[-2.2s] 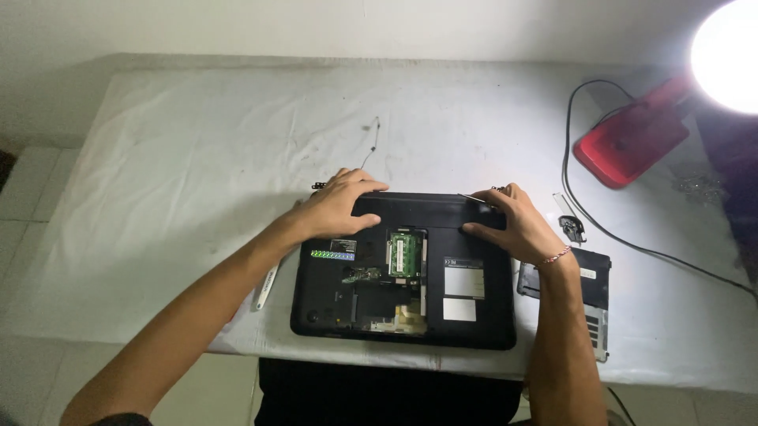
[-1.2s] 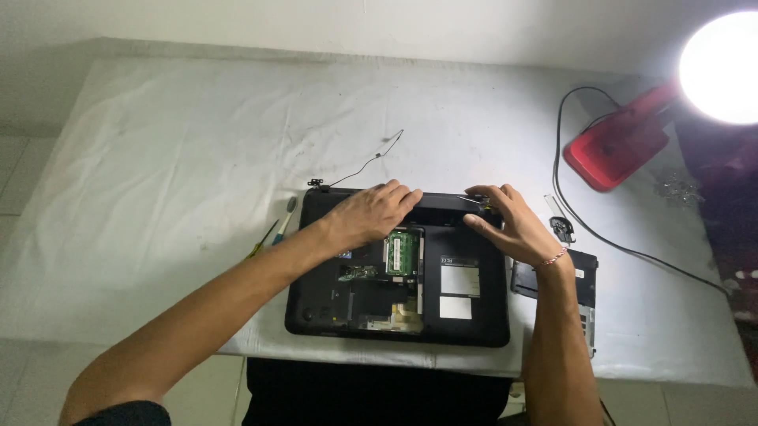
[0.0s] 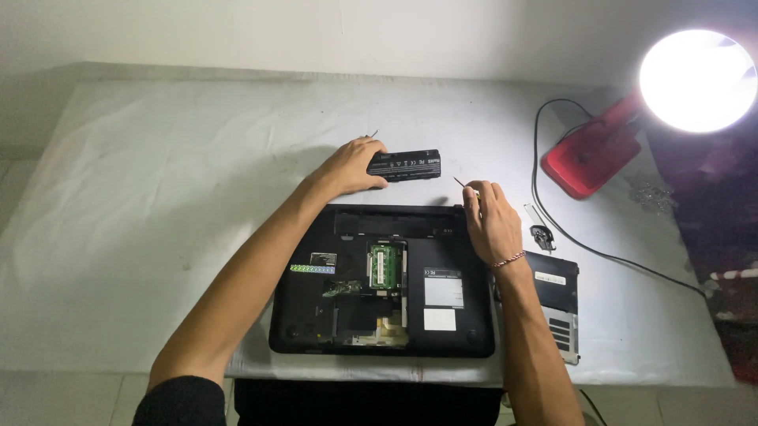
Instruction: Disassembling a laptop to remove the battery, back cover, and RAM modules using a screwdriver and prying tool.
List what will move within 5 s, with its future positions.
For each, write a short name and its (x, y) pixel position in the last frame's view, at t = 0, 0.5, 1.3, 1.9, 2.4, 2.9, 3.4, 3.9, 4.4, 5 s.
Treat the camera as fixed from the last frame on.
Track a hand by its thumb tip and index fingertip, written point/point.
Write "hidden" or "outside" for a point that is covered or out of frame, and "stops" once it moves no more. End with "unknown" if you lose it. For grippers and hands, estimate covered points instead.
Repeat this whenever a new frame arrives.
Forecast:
black laptop battery: (388, 166) (414, 152) (572, 291) (545, 295) stops
green RAM module: (386, 265) (386, 265) (386, 265) (386, 265) (386, 265) (386, 265) (386, 265) (385, 268) (381, 258) (341, 195)
yellow-handled screwdriver: (471, 191) (491, 186) (610, 271) (582, 278) (413, 310) (400, 316) (421, 301) (442, 287) stops
left hand: (385, 185)/(385, 156) (414, 182)/(395, 144) (354, 206)/(356, 188) (352, 224)/(351, 210) (383, 247)/(387, 206) (380, 246)/(381, 200) (376, 250)/(382, 223) (373, 295)/(374, 247) (379, 281)/(379, 233) (349, 215)/(338, 173)
right hand: (466, 190)/(466, 191) (487, 183)/(489, 188) (574, 272)/(597, 289) (553, 284)/(566, 287) (390, 304)/(408, 315) (384, 315)/(392, 318) (405, 296)/(417, 312) (417, 282)/(427, 301) (418, 282)/(427, 301) (418, 283)/(419, 290)

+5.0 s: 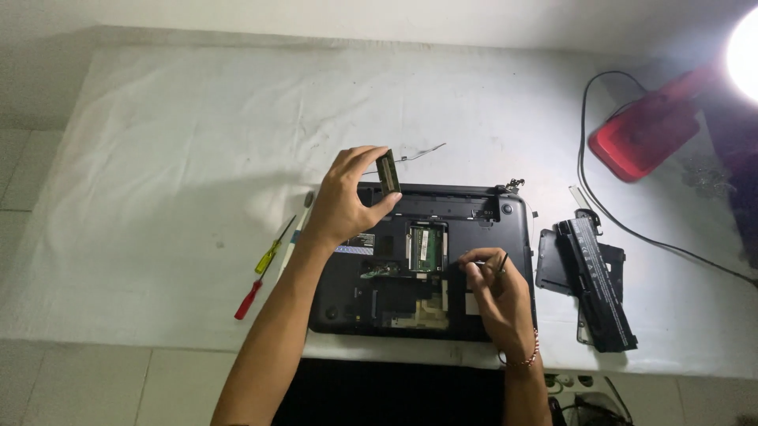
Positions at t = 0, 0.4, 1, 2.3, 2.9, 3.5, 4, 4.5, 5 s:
green RAM module: (387, 173) (398, 179) (425, 200) (428, 203) (425, 205) (426, 205) (426, 205) (426, 207) (433, 210)
yellow-handled screwdriver: (497, 272) (501, 269) (486, 201) (470, 182) (466, 184) (465, 186) (468, 184) (468, 185) (479, 185)
left hand: (397, 195)/(387, 150) (377, 178)/(415, 167) (414, 182)/(425, 192) (420, 195)/(418, 194) (416, 198)/(424, 192) (418, 201)/(425, 190) (413, 203)/(424, 194) (420, 201)/(433, 189) (429, 212)/(431, 199)
right hand: (470, 268)/(470, 275) (473, 266)/(479, 281) (445, 208)/(467, 215) (435, 205)/(451, 202) (439, 207)/(454, 203) (441, 206)/(454, 205) (442, 205)/(455, 203) (440, 208)/(454, 206) (440, 206)/(463, 203)

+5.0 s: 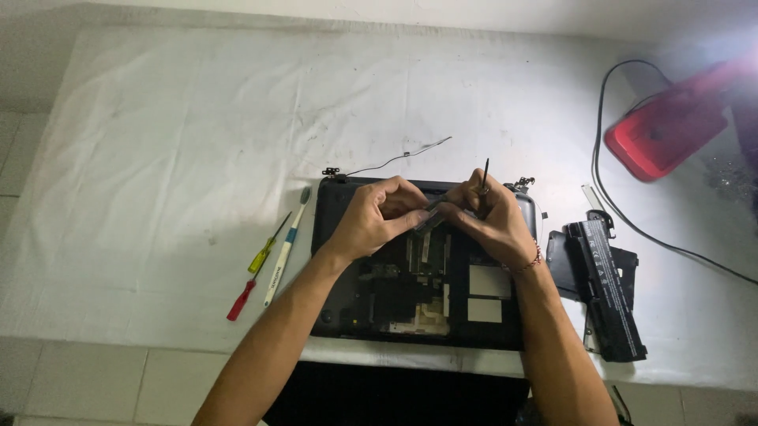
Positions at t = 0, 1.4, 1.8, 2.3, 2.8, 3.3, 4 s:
green RAM module: (434, 213) (426, 205) (428, 204) stops
left hand: (429, 217)/(432, 202) (411, 204)/(425, 186) (419, 200)/(423, 187) (425, 208)/(427, 188) (410, 204)/(430, 179) (419, 203)/(423, 193) (419, 205)/(422, 199)

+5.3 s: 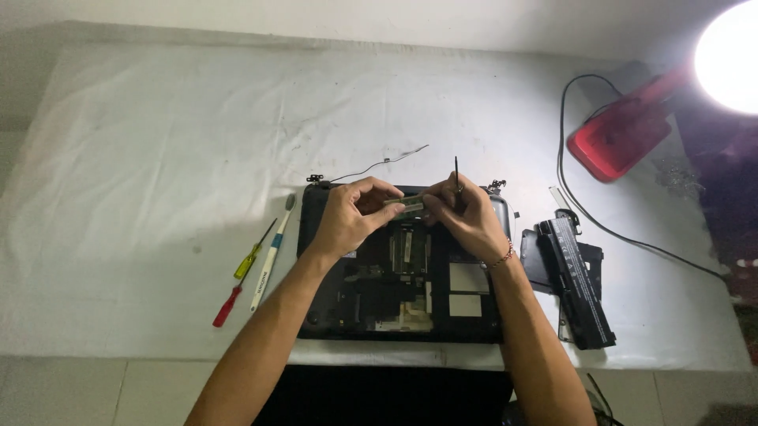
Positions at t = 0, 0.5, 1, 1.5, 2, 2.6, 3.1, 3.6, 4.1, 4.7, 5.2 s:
green RAM module: (407, 205) (412, 202) (414, 191) (445, 168) (437, 171) stops
yellow-handled screwdriver: (457, 189) (455, 187) (466, 181) (483, 149) (480, 168) (458, 177) (452, 237) (441, 291) (455, 282) (474, 270) (478, 268)
thin black antenna wire: (386, 161) (386, 161) (386, 161) (384, 167) (291, 134) (263, 175) (246, 201) (361, 248) (363, 249) (362, 251) (351, 249)
left hand: (404, 209)/(400, 197) (401, 206)/(399, 191) (398, 198)/(394, 174) (369, 182)/(371, 166) (311, 149)/(340, 166) (243, 143)/(193, 154) (371, 185)/(364, 149) (413, 232)/(408, 221) (412, 224)/(406, 218) (411, 275)/(417, 234) (417, 261)/(423, 216)
right hand: (425, 204)/(443, 209) (421, 209)/(444, 208) (423, 202)/(446, 205) (458, 170)/(476, 171) (456, 172)/(477, 183) (434, 191)/(458, 200) (439, 239)/(432, 233) (429, 289)/(412, 271) (435, 282)/(414, 278) (458, 263)/(437, 267) (460, 259)/(440, 266)

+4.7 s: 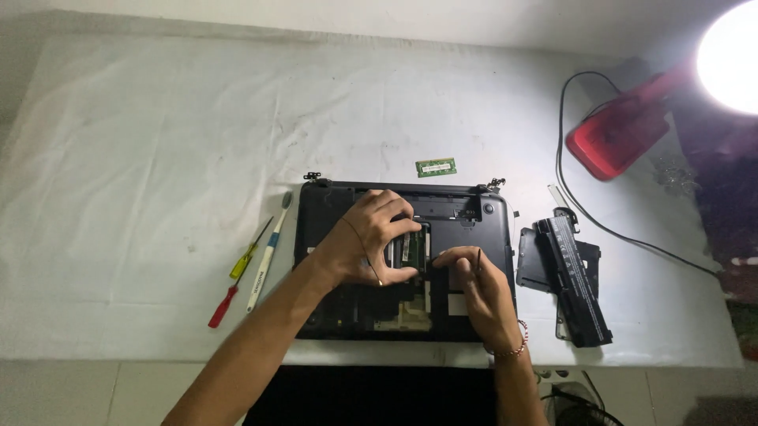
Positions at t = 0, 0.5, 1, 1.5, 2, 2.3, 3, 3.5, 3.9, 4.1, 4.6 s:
green RAM module: (411, 248) (423, 236) (405, 196) (405, 198) (406, 207) (393, 186) (402, 151) stops
yellow-handled screwdriver: (477, 269) (481, 267) (447, 170) (432, 185) (431, 191) (465, 166) (459, 163) (466, 150) (443, 186) (418, 249) (416, 246)
thin black antenna wire: (364, 248) (354, 248) (339, 192) (345, 185) (357, 182) (347, 167) (386, 115) (246, 236) stops
left hand: (413, 273)/(418, 231) (420, 259)/(426, 213) (395, 214)/(403, 172) (402, 204)/(401, 171) (404, 209)/(405, 182) (394, 190)/(382, 167) (405, 157)/(395, 126) (350, 169)/(349, 172) (351, 173)/(347, 178) (349, 174)/(344, 181) (336, 163)/(336, 174)
right hand: (461, 261)/(440, 265) (464, 257)/(443, 263) (434, 174)/(420, 172) (410, 197)/(416, 199) (414, 192)/(416, 195) (452, 162)/(441, 173) (457, 163)/(459, 156) (468, 155)/(469, 150) (445, 192)/(447, 177) (409, 250)/(411, 240) (417, 247)/(418, 238)

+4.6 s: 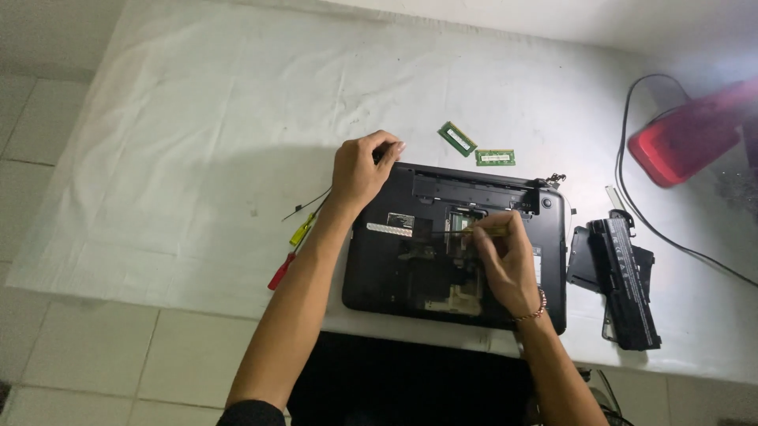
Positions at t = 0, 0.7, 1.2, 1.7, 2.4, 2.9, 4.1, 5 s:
yellow-handled screwdriver: (474, 231) (491, 243) (572, 270) (584, 311) (522, 315) (513, 308) stops
left hand: (402, 141)/(399, 152) (386, 125)/(391, 141) (410, 146)/(405, 167) (417, 162)/(405, 167) stops
right hand: (476, 231)/(477, 223) (496, 241)/(505, 236) (578, 271)/(590, 268) (590, 313)/(602, 306) (513, 322)/(515, 315) (503, 315)/(518, 315) (495, 323)/(503, 307) (500, 315)/(505, 295)

